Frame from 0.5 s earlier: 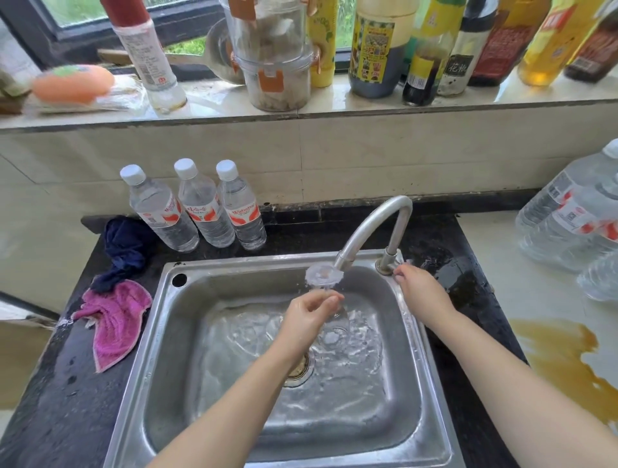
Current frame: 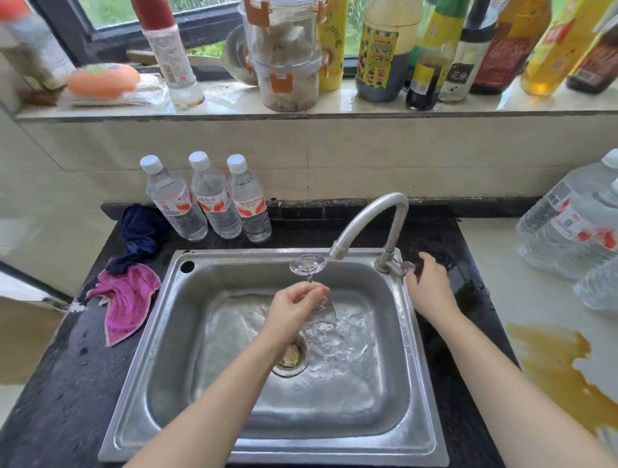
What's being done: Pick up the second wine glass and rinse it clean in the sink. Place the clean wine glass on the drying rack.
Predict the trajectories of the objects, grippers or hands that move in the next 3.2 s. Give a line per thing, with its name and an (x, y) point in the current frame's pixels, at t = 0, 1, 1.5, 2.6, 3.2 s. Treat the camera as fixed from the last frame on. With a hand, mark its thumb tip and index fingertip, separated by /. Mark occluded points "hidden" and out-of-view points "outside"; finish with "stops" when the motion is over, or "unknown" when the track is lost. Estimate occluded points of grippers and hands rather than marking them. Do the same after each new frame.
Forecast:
clear stemmed wine glass: (315, 294) outside hidden hidden hidden
left hand: (321, 289)/(329, 290) outside unknown
right hand: (410, 271)/(418, 254) outside unknown

